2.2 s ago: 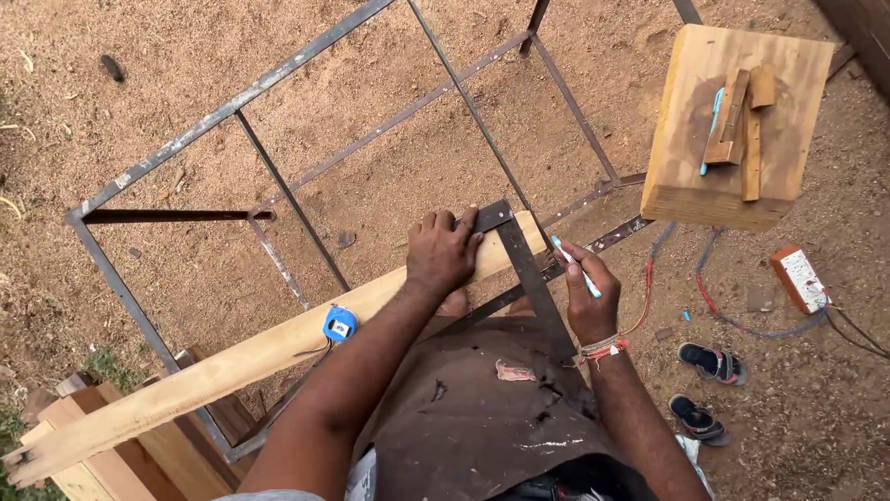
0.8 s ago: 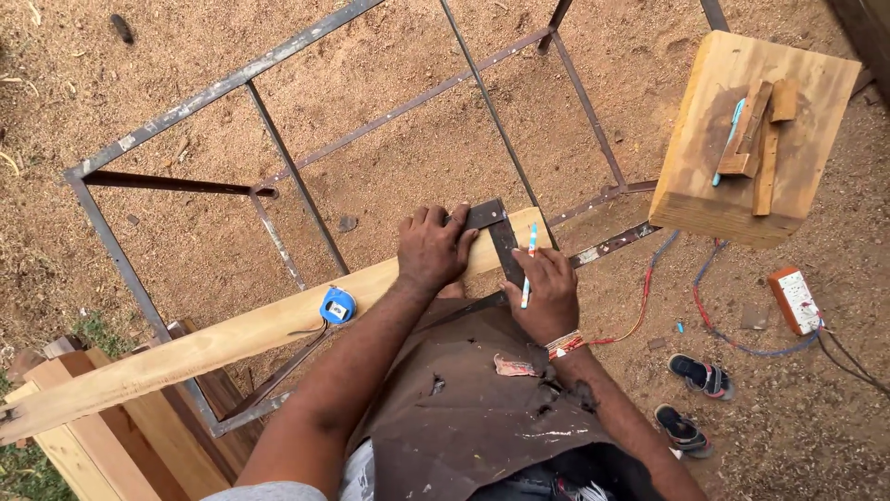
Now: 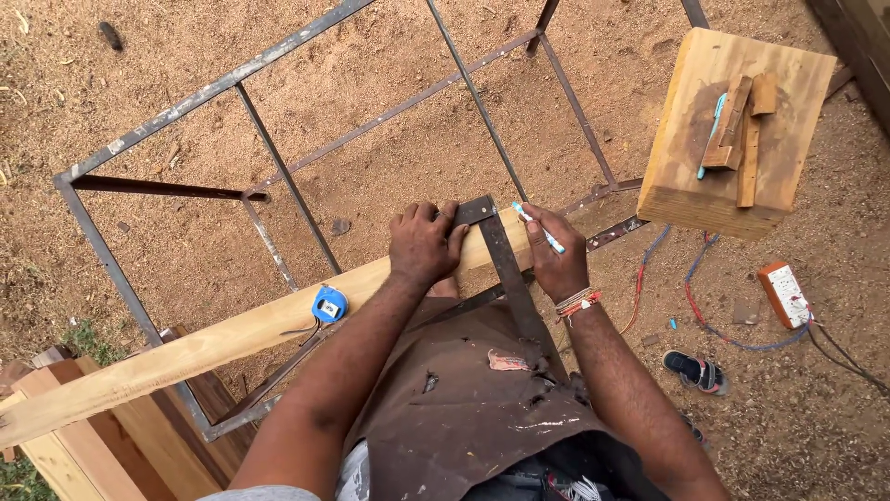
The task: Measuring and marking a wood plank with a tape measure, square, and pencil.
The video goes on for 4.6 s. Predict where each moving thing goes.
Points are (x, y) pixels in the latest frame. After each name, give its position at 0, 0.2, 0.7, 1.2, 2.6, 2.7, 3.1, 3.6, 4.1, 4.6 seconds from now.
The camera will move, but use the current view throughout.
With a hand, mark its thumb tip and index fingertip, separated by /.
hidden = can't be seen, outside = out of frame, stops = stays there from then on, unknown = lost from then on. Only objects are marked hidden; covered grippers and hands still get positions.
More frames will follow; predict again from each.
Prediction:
dark metal try square: (506, 262) (506, 261) (506, 263) (485, 267) (494, 271) (495, 273) (494, 271) (569, 243) (846, 161) (561, 202)
light blue and white pen: (538, 228) (538, 231) (539, 237) (501, 269) (510, 254) (526, 269) (541, 295) (608, 270) (806, 214) (614, 224)
left hand: (466, 228)/(453, 204) (467, 228)/(454, 204) (465, 229)/(452, 203) (449, 237)/(436, 210) (452, 237)/(441, 209) (452, 237)/(441, 210) (452, 243)/(439, 214) (492, 262)/(479, 230) (357, 294)/(329, 282) (490, 250)/(458, 208)
right hand: (529, 222)/(526, 206) (528, 225)/(525, 209) (526, 235)/(525, 221) (481, 292)/(490, 252) (503, 249)/(500, 236) (510, 255)/(507, 246) (508, 312)/(536, 273) (601, 293)/(603, 252) (776, 215)/(795, 213) (604, 244)/(606, 210)

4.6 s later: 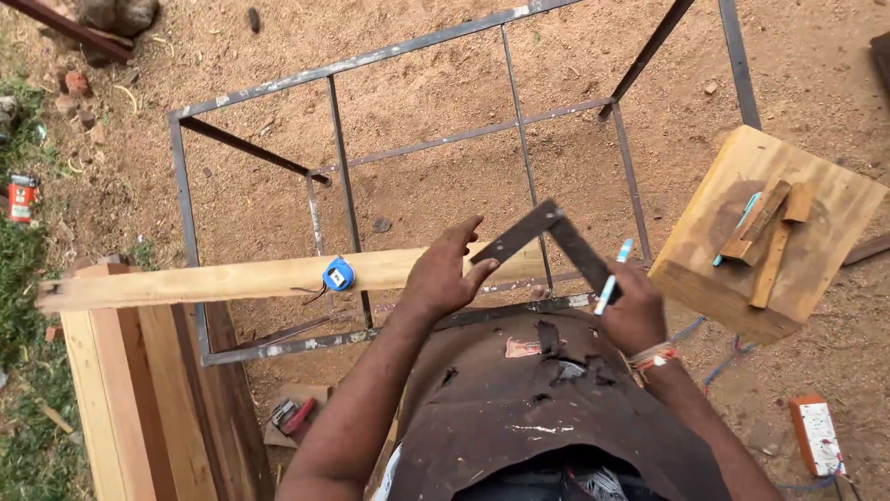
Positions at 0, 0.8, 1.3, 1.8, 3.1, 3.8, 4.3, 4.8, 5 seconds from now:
dark metal try square: (570, 242) (500, 268) (494, 252) (500, 249) stops
light blue and white pen: (613, 276) (519, 309) (534, 277) (543, 272) stops
left hand: (488, 259)/(472, 216) (473, 234)/(465, 208) (459, 236)/(436, 225) (459, 243)/(437, 219) (494, 245)/(475, 216) stops
right hand: (599, 292)/(609, 261) (499, 326)/(516, 293) (523, 291)/(527, 265) (536, 285)/(536, 258) (526, 283)/(530, 255) (535, 281)/(532, 255) (533, 280)/(534, 255) (537, 279)/(534, 257) (529, 277)/(534, 252)

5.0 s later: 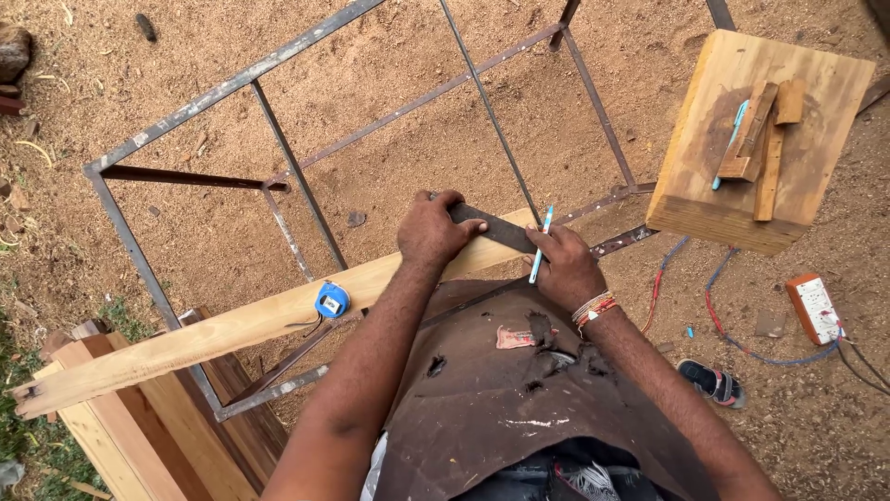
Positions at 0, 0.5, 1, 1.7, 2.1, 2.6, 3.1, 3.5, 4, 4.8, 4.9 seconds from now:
dark metal try square: (499, 231) (501, 232) (500, 233) (502, 233) (503, 239) (498, 244) (459, 234) (470, 231) (498, 227) stops
light blue and white pen: (541, 244) (536, 222) (539, 226) (550, 227) (553, 250) (549, 277) (545, 215) (548, 272) (521, 298) stops
left hand: (489, 231)/(460, 205) (488, 231)/(460, 204) (488, 231)/(460, 205) (488, 232)/(460, 205) (486, 234)/(461, 203) (469, 219)/(460, 197) (432, 256)/(425, 261) (462, 269)/(458, 270) (478, 250)/(468, 221) (498, 232)/(497, 205) (498, 232)/(497, 206)
right hand: (532, 254)/(531, 227) (522, 223)/(520, 211) (520, 229)/(524, 222) (531, 228)/(534, 222) (535, 263)/(542, 237) (526, 292)/(541, 260) (517, 240)/(540, 200) (508, 297)/(544, 256) (499, 317)/(510, 290) stops

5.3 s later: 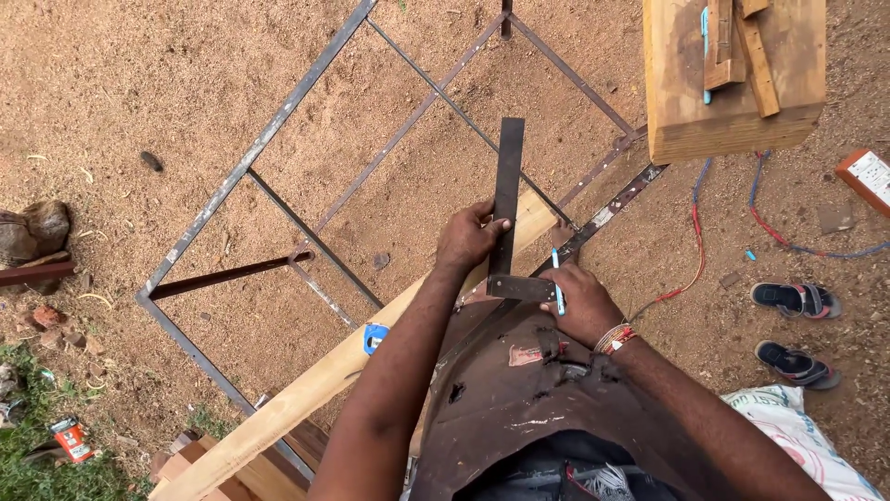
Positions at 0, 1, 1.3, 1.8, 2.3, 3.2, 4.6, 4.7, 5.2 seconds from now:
light blue and white pen: (558, 281) (584, 259) (542, 233) (539, 232) (550, 238) (598, 233) (600, 229) (600, 228) (600, 214)
left hand: (508, 224)/(497, 203) (508, 224)/(494, 202) (507, 224)/(495, 202) (507, 224)/(498, 204) (508, 223)/(494, 202) (525, 243)/(482, 186) (533, 239)/(485, 179) stops
right hand: (542, 310)/(545, 278) (562, 259)/(561, 241) (529, 233)/(529, 211) (524, 232)/(525, 215) (534, 239)/(537, 219) (601, 261)/(588, 237) (604, 260)/(589, 235) (604, 259)/(589, 235) (587, 246)/(581, 220)

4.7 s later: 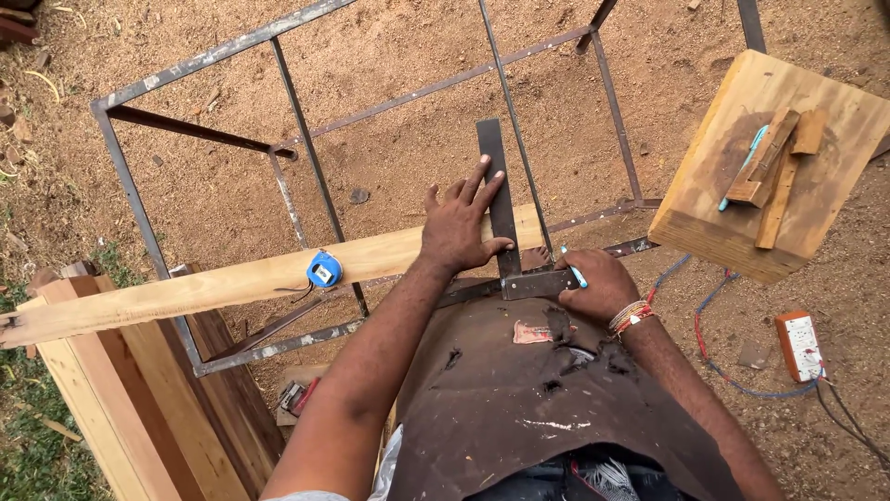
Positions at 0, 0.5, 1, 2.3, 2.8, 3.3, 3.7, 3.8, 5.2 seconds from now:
dark metal try square: (503, 223) (501, 222) (501, 223) (501, 222) (474, 202) (483, 207) (485, 211) (483, 209) (477, 213)
light blue and white pen: (574, 270) (582, 258) (537, 231) (566, 271) (532, 274) (594, 194) (589, 203) (587, 200) (574, 234)
left hand: (513, 250)/(499, 174) (512, 250)/(498, 177) (513, 250)/(498, 177) (509, 249)/(497, 175) (482, 245)/(458, 216) (461, 230)/(458, 197) (466, 230)/(454, 203) stops
right hand: (563, 298)/(562, 271) (556, 280)/(563, 255) (527, 228)/(526, 216) (537, 291)/(550, 269) (513, 282)/(523, 265) (560, 201)/(587, 175) (559, 199)/(570, 186) (557, 199)/(570, 186) (572, 223)/(568, 210)

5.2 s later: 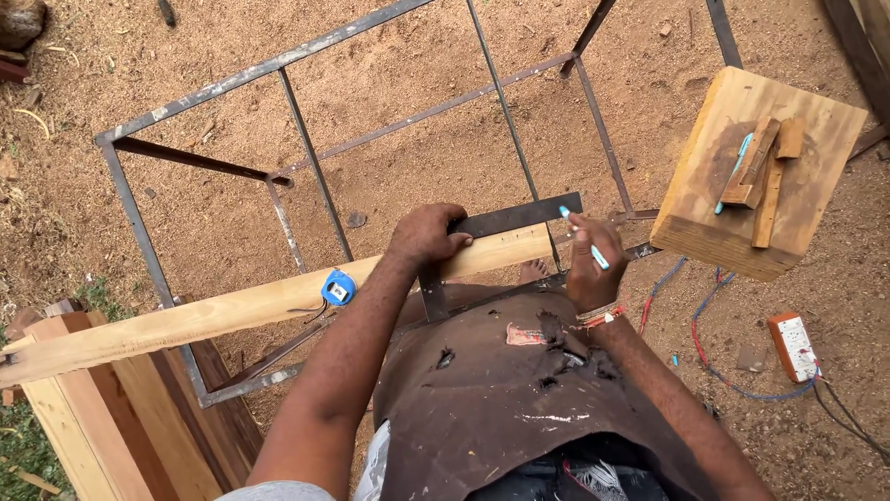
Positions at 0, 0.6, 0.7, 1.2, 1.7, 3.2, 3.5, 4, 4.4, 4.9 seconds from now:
dark metal try square: (488, 224) (488, 225) (489, 225) (489, 224) (449, 212) (496, 253) (497, 251) (497, 236) (496, 228) (496, 228)
light blue and white pen: (585, 238) (548, 245) (553, 243) (563, 239) (623, 266) (558, 288) (557, 287) (530, 299) (518, 298) (517, 297)
left hand: (473, 243)/(464, 220) (474, 244)/(464, 220) (474, 244)/(464, 220) (474, 243)/(465, 220) (448, 240)/(428, 237) (504, 281)/(489, 203) (507, 280)/(490, 201) (495, 262)/(516, 186) (492, 250)/(517, 190) (493, 249)/(518, 192)
right hand: (583, 228)/(577, 216) (539, 239)/(539, 237) (544, 236)/(543, 236) (554, 232)/(553, 234) (614, 246)/(608, 235) (551, 317)/(540, 296) (558, 311)/(540, 296) (506, 331)/(509, 295) (485, 323)/(496, 291) (483, 321)/(495, 294)

